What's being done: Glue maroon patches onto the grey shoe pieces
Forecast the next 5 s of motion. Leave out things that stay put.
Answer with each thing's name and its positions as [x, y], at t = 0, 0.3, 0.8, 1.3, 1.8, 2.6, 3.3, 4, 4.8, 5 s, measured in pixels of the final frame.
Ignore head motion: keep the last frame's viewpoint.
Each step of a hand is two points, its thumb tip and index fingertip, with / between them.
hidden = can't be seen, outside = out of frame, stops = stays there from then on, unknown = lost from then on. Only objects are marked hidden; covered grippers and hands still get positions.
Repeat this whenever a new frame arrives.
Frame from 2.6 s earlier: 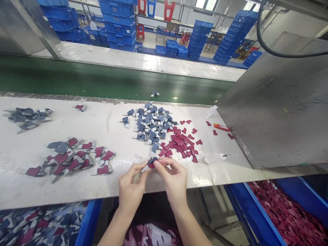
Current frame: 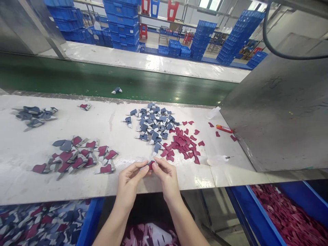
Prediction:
grey shoe piece: [151, 165] [119, 154] [89, 135] stops
maroon patch: [151, 165] [121, 153] [89, 134] stops
grey shoe piece: [117, 91] [117, 91] [117, 91] [111, 75] [149, 152] [155, 166] stops
translucent glue bottle: [217, 161] [217, 161] [217, 161] [214, 158] [212, 156] [180, 169] [181, 169] [184, 173] [174, 170] [176, 171]
left hand: [149, 167]/[148, 164] [119, 151]/[119, 150] [102, 93]/[94, 98] [109, 83]/[105, 88] [142, 152]/[145, 153] [153, 169]/[153, 166] stops
right hand: [153, 163]/[150, 159] [149, 164]/[146, 156] [215, 157]/[221, 156] [206, 151]/[219, 150] [214, 156]/[216, 150] [173, 167]/[174, 165] [175, 167]/[175, 166] [176, 169]/[177, 168] [169, 167]/[169, 167] [171, 169]/[171, 170]

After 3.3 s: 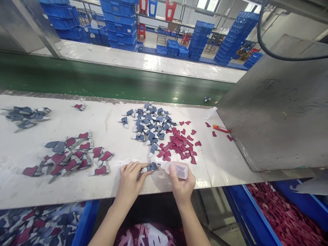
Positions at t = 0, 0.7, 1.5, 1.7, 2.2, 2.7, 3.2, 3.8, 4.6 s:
maroon patch: hidden hidden hidden hidden hidden hidden [173, 155] [161, 158] [149, 168]
translucent glue bottle: [177, 170] [180, 174] [170, 171] [172, 172] [182, 173] [212, 160] [209, 157] stops
right hand: [171, 168]/[172, 167] [172, 170]/[173, 168] [165, 168]/[165, 168] [167, 170]/[167, 171] [179, 169]/[178, 169] [206, 157]/[224, 160] [173, 157]/[172, 152] [163, 161]/[160, 153] [152, 167]/[152, 167]

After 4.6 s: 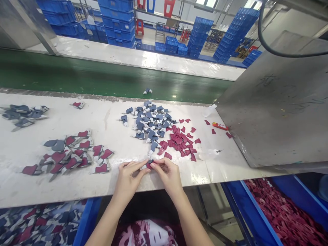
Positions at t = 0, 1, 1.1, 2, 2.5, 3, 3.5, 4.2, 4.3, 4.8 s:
grey shoe piece: [149, 163] [151, 166] [151, 167] [148, 167] [132, 164] [134, 165] [137, 165] [149, 171] [149, 168] [147, 168]
maroon patch: [150, 165] [152, 170] [153, 170] [148, 169] [131, 165] [135, 165] [139, 165] [151, 173] [151, 171] hidden
grey shoe piece: [148, 91] [148, 91] [148, 91] [148, 91] [148, 91] [98, 82] [124, 129] [148, 163] stops
left hand: [149, 168]/[150, 162] [148, 170]/[149, 165] [148, 170]/[150, 166] [146, 173]/[148, 168] [119, 122]/[123, 126] [103, 84]/[99, 82] [122, 121]/[119, 128] [141, 169]/[146, 166] [146, 173]/[146, 169] [147, 173]/[145, 171]
right hand: [153, 165]/[153, 164] [156, 168]/[150, 161] [157, 167]/[151, 162] [152, 167]/[148, 164] [135, 160]/[133, 161] unknown

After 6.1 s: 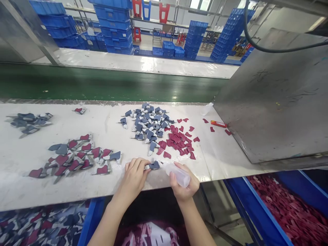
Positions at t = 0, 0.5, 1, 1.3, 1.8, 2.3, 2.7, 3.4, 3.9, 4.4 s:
translucent glue bottle: [178, 175] [174, 173] [177, 173] [179, 175] [172, 173] [169, 172] [173, 173] [203, 154] [209, 151] [209, 151]
grey shoe piece: [153, 165] [153, 166] [154, 166] [154, 166] [153, 166] [152, 166] [153, 166] [153, 165] [152, 165] [146, 160]
maroon patch: hidden hidden hidden hidden hidden hidden hidden hidden [189, 153] [160, 157]
left hand: [148, 168]/[150, 165] [148, 168]/[150, 166] [148, 169]/[150, 166] [148, 169]/[150, 166] [148, 169]/[150, 166] [149, 169]/[150, 166] [148, 169]/[149, 166] [149, 168]/[150, 166] [146, 168]/[149, 165] [142, 165]/[141, 159]
right hand: [171, 171]/[175, 164] [169, 170]/[170, 164] [173, 170]/[173, 165] [176, 172]/[175, 168] [168, 171]/[167, 165] [165, 170]/[165, 165] [170, 170]/[168, 168] [199, 157]/[209, 160] [190, 156]/[191, 152] [161, 155]/[160, 156]

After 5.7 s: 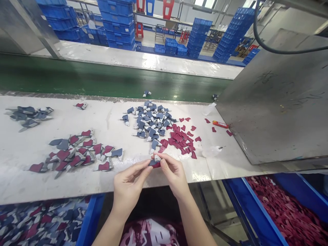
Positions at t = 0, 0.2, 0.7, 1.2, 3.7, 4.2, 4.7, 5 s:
grey shoe piece: [154, 161] [154, 161] [154, 162] [151, 162] hidden hidden hidden [181, 142]
maroon patch: [156, 165] [156, 164] [155, 166] hidden hidden hidden hidden [184, 144]
grey shoe piece: [147, 94] [147, 94] [147, 94] [147, 94] [147, 94] [147, 94] [126, 63] [155, 100]
left hand: [151, 169]/[149, 162] [151, 168]/[150, 161] [151, 168]/[150, 163] [146, 165]/[151, 162] [153, 86]/[150, 82] [149, 79]/[146, 76] [123, 88]/[121, 85] [139, 113]/[143, 113]
right hand: [161, 160]/[154, 154] [160, 161]/[153, 155] [160, 163]/[154, 157] [156, 163]/[152, 159] unknown

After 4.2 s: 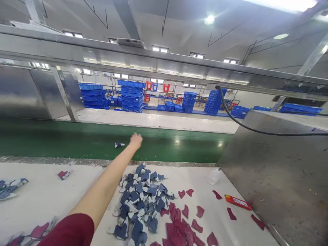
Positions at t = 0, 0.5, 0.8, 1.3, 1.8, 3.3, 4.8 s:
grey shoe piece: [119, 145] [113, 147] [131, 181] hidden hidden hidden hidden
left hand: [148, 140]/[146, 136] [121, 150]/[120, 146] [129, 187]/[135, 185] unknown

